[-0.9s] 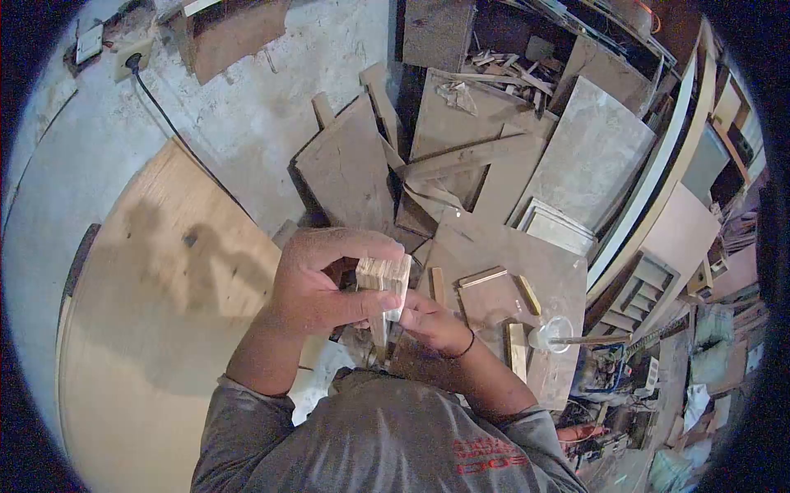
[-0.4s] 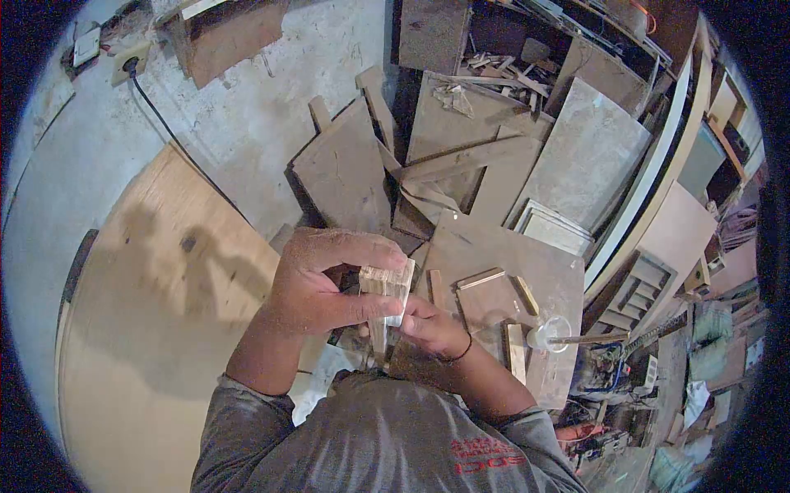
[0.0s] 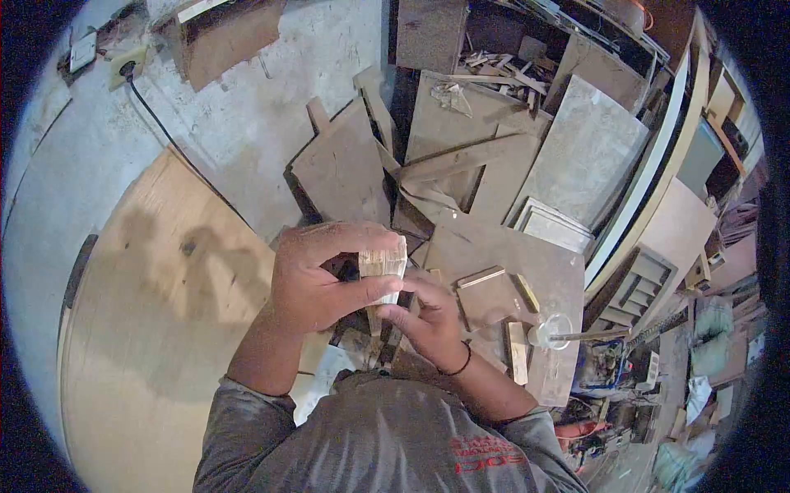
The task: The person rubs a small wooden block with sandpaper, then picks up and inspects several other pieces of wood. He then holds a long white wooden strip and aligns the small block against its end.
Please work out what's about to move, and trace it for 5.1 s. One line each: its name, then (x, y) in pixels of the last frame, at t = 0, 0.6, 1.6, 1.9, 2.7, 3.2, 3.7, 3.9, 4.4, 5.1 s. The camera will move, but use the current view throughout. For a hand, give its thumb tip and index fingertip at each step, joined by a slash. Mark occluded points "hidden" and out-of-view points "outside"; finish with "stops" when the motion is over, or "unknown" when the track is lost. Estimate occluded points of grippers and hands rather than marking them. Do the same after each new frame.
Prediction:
long white wooden strip: (381, 293) (382, 298) (384, 303) (367, 312) (380, 303) (367, 288) (342, 292) (450, 285) (396, 216) (455, 243)
left hand: (394, 279)/(388, 242) (392, 291)/(389, 252) (397, 335)/(352, 226) (402, 320)/(367, 245) (406, 311)/(396, 261) (386, 281)/(377, 244) (302, 261)/(284, 209) (140, 278)/(140, 204) (85, 237)/(99, 218) (262, 189)/(272, 192)
right hand: (379, 315)/(383, 282) (407, 303)/(371, 285) (392, 323)/(366, 301) (372, 331)/(360, 294) (378, 327)/(373, 285) (369, 322)/(361, 287) (382, 324)/(385, 285) (391, 326)/(393, 290) (424, 302)/(426, 272) (532, 276)/(535, 262)

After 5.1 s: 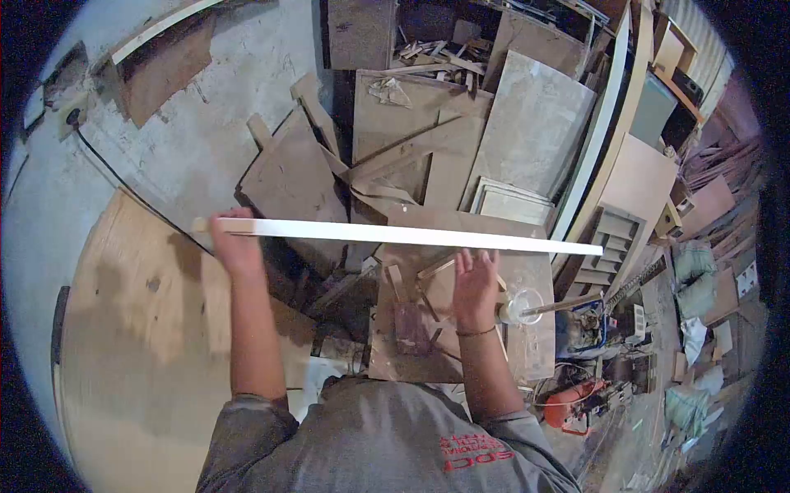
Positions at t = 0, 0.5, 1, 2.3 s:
long white wooden strip: (401, 235) (454, 245) (477, 243) (485, 241)
left hand: (210, 216)/(220, 217) (298, 208)/(304, 208) (337, 211)/(340, 215) (383, 275)/(385, 258)
right hand: (488, 255)/(490, 240) (491, 268)/(501, 250) (459, 298)/(466, 272) (450, 313)/(458, 294)

